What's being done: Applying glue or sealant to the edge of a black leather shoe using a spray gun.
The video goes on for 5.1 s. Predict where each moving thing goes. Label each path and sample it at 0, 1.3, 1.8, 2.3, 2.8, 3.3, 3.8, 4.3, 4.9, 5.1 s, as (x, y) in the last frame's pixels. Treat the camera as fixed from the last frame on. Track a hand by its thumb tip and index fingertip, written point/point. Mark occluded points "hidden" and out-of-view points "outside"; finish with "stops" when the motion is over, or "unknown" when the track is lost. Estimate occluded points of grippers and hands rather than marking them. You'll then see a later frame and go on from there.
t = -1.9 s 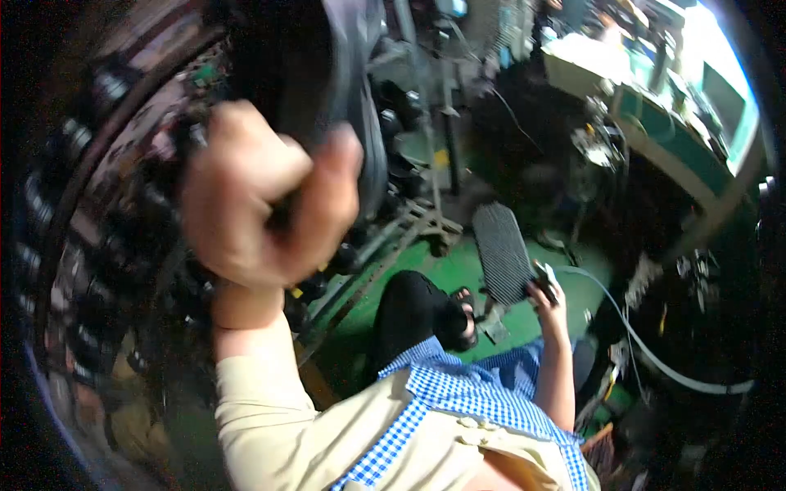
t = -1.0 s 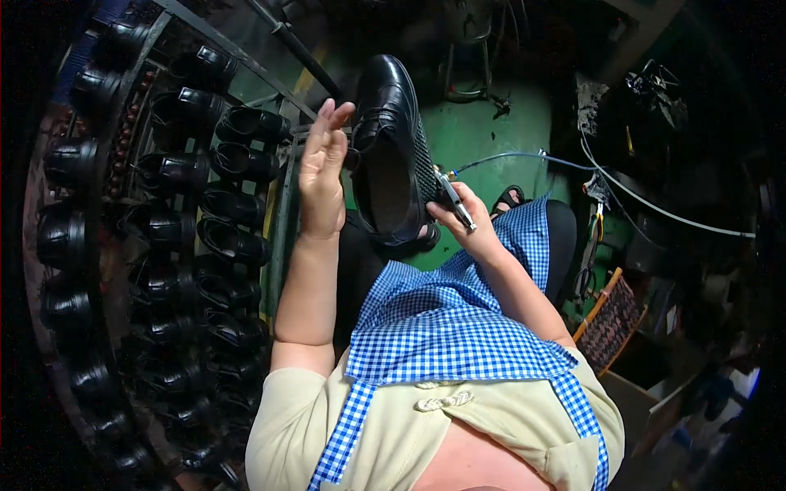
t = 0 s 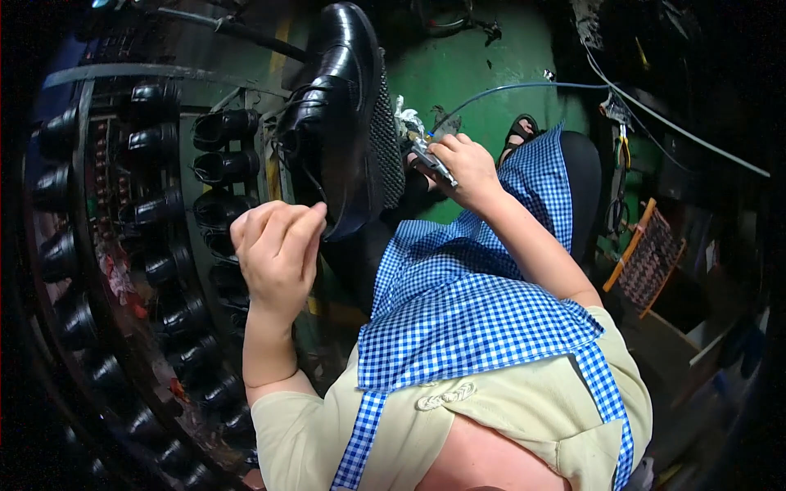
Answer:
black leather lace-up shoe: (338, 117) (338, 125) (340, 125) (339, 125) (337, 130) (345, 124) (347, 117) (440, 107) (349, 127) (346, 128)
metal spray gun with hose: (431, 161) (443, 182) (445, 193) (438, 194) (449, 222) (472, 251) (496, 238) (504, 155) (455, 93) (443, 101)
left hand: (321, 223)/(321, 206) (334, 247)/(349, 234) (340, 247)/(357, 232) (343, 246)/(359, 232) (343, 246)/(369, 230) (364, 229)/(394, 211) (404, 186)/(433, 150) (436, 74)/(429, 46) (379, 13)/outside (372, 8)/outside
right hand: (431, 171)/(433, 153) (419, 199)/(431, 188) (422, 207)/(439, 194) (416, 207)/(431, 188) (435, 231)/(447, 210) (473, 256)/(471, 230) (494, 237)/(498, 216) (486, 157)/(502, 148) (434, 96)/(453, 96) (426, 104)/(445, 99)

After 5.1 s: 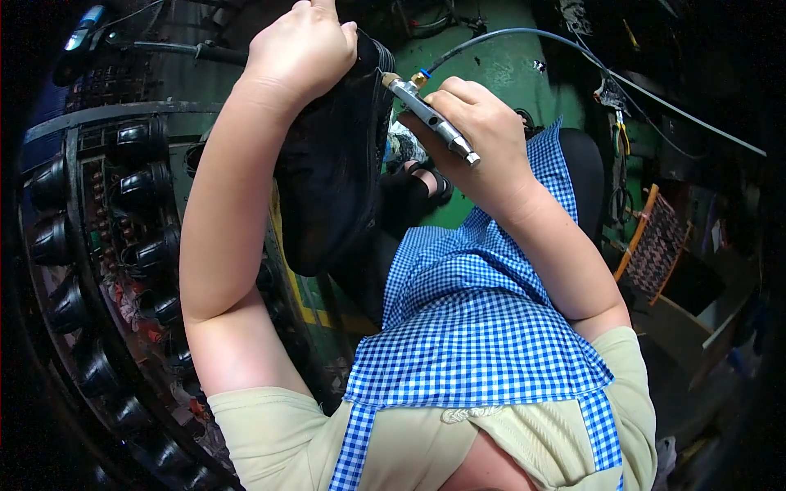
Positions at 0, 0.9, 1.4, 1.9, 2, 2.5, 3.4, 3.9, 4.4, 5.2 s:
metal spray gun with hose: (430, 117) (409, 172) (414, 193) (424, 181) (429, 183) (449, 212) (408, 166) (414, 179) (437, 150) (428, 155)
left hand: (344, 24)/(313, 16) (323, 26)/(289, 24) (215, 109)/(208, 86) (315, 276)/(319, 243) (326, 278)/(333, 246) (339, 277)/(364, 247) (346, 283)/(364, 257) stops
right hand: (412, 122)/(431, 115) (411, 178)/(415, 168) (402, 197)/(416, 187) (409, 192)/(421, 180) (408, 193)/(425, 181) (435, 221)/(446, 206) (388, 192)/(396, 160) (419, 188)/(418, 171) (416, 171)/(421, 153) (403, 171)/(408, 153)

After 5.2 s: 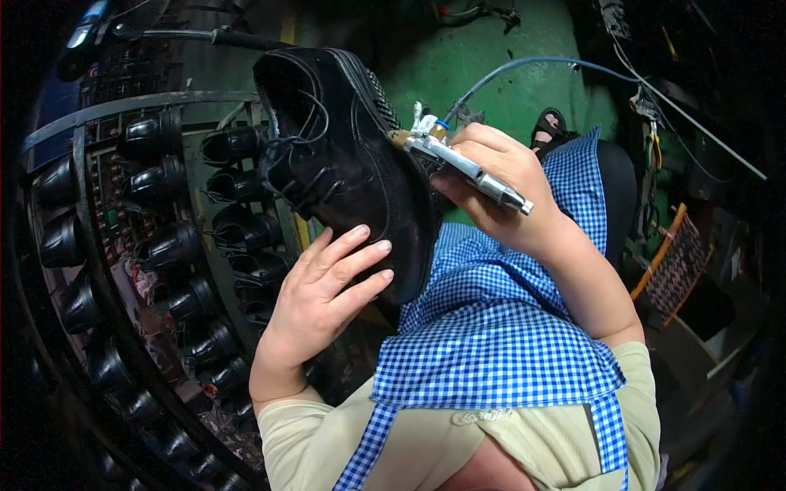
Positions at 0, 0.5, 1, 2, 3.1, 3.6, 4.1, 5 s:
black leather lace-up shoe: (350, 162) (352, 163) (352, 165) (370, 165) (359, 136) (406, 138) (348, 143) (332, 144)
metal spray gun with hose: (462, 168) (474, 195) (492, 242) (535, 285) (562, 219) (533, 126) (460, 94) (427, 200)
left hand: (367, 293)/(386, 275) (370, 297)/(389, 276) (372, 299)/(394, 274) (428, 270)/(454, 226) (477, 164)/(471, 104) (455, 61)/(408, 34) (385, 18)/(330, 14) (338, 19)/(287, 32)
right hand: (434, 184)/(440, 165) (449, 208)/(465, 198) (472, 250)/(487, 237) (516, 292)/(536, 278) (540, 217)/(557, 210) (505, 131)/(524, 129) (435, 99)/(451, 98) (414, 207)/(427, 199)

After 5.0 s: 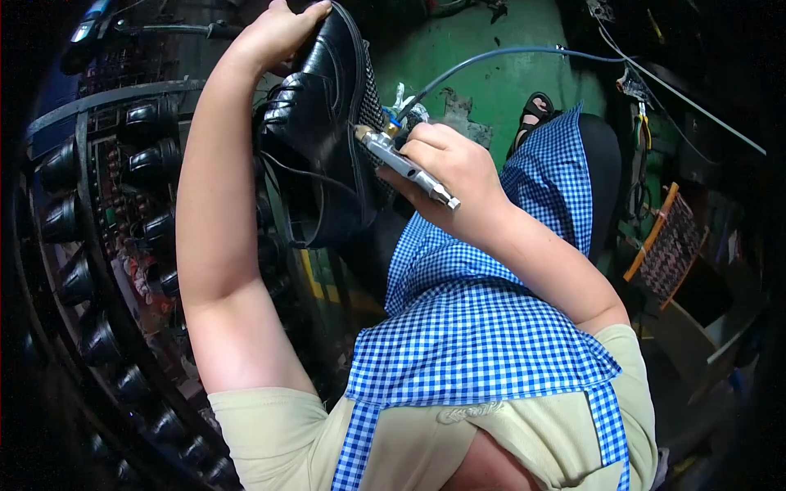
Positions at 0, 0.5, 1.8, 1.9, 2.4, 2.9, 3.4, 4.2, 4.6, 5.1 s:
black leather lace-up shoe: (317, 123) (316, 131) (348, 128) (350, 126) (355, 120) (354, 118) (359, 120) (342, 135) (342, 138) (352, 134)
metal spray gun with hose: (404, 166) (419, 210) (545, 229) (542, 234) (540, 229) (536, 229) (551, 177) (492, 141) (479, 174) (523, 187)
left hand: (322, 7)/(276, 22) (328, 2)/(277, 24) (396, 207)/(419, 152) (401, 200)/(421, 145) (415, 188)/(427, 126) (420, 185)/(429, 123) (421, 192)/(429, 129) (387, 229)/(415, 186) (383, 233)/(410, 191) (404, 216)/(419, 169)
right hand: (391, 174)/(404, 165) (409, 213)/(417, 196) (520, 238)/(535, 222) (513, 246)/(529, 228) (509, 236)/(527, 220) (504, 232)/(523, 221) (516, 181)/(532, 169) (476, 148)/(484, 130) (466, 189)/(461, 161) (495, 193)/(494, 180)

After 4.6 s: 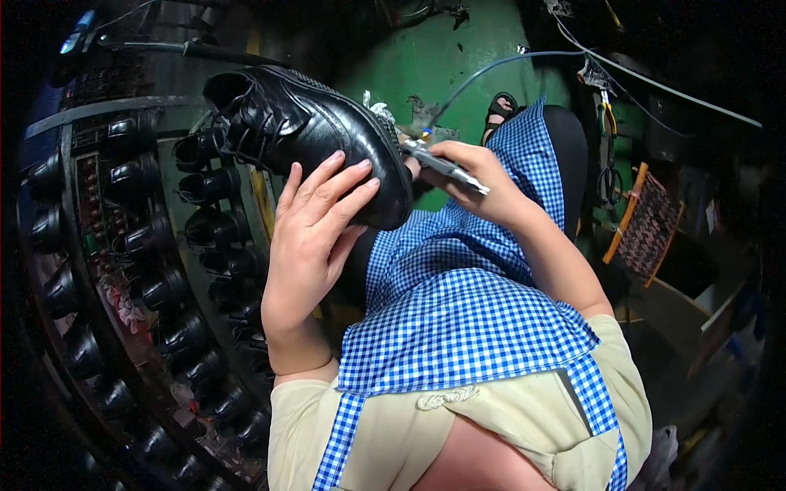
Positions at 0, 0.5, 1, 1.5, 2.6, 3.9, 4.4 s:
black leather lace-up shoe: (311, 137) (319, 133) (320, 134) (323, 133) (321, 123) (323, 131) (325, 128)
metal spray gun with hose: (443, 167) (484, 169) (447, 121) (471, 156) (424, 154) (495, 217) (494, 231)
left hand: (354, 226)/(376, 182) (373, 208)/(383, 160) (387, 200)/(395, 150) (382, 196)/(387, 149) (386, 187)/(381, 139) (389, 192)/(379, 147) (394, 189)/(380, 143)
right hand: (433, 183)/(425, 156) (457, 178)/(456, 167) (413, 136)/(422, 129) (437, 177)/(431, 144) (424, 161)/(421, 144) (467, 225)/(481, 211) (470, 239)/(482, 224)

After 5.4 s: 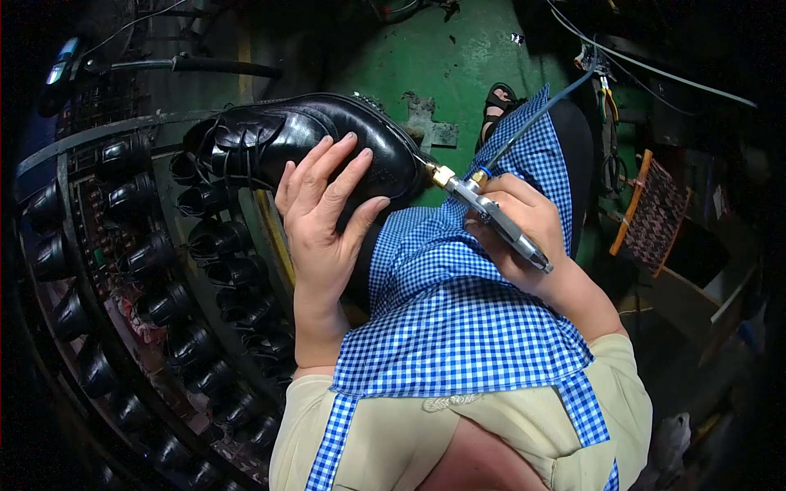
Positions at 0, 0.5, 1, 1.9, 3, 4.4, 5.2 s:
black leather lace-up shoe: (307, 142) (305, 146) (299, 149) (292, 155) (280, 153) (296, 150) (296, 150)
metal spray gun with hose: (491, 215) (491, 194) (444, 131) (429, 174) (403, 164) (480, 180) (471, 178)
left hand: (386, 201)/(370, 155) (382, 210)/(368, 163) (370, 225)/(359, 180) (360, 247)/(347, 204) (346, 218)/(324, 184) (375, 242)/(359, 186) (379, 229)/(362, 181)
right hand: (461, 227)/(474, 215) (461, 214)/(471, 200) (431, 146)/(432, 126) (422, 188)/(418, 172) (375, 179)/(365, 162) (454, 203)/(472, 197) (441, 201)/(458, 190)

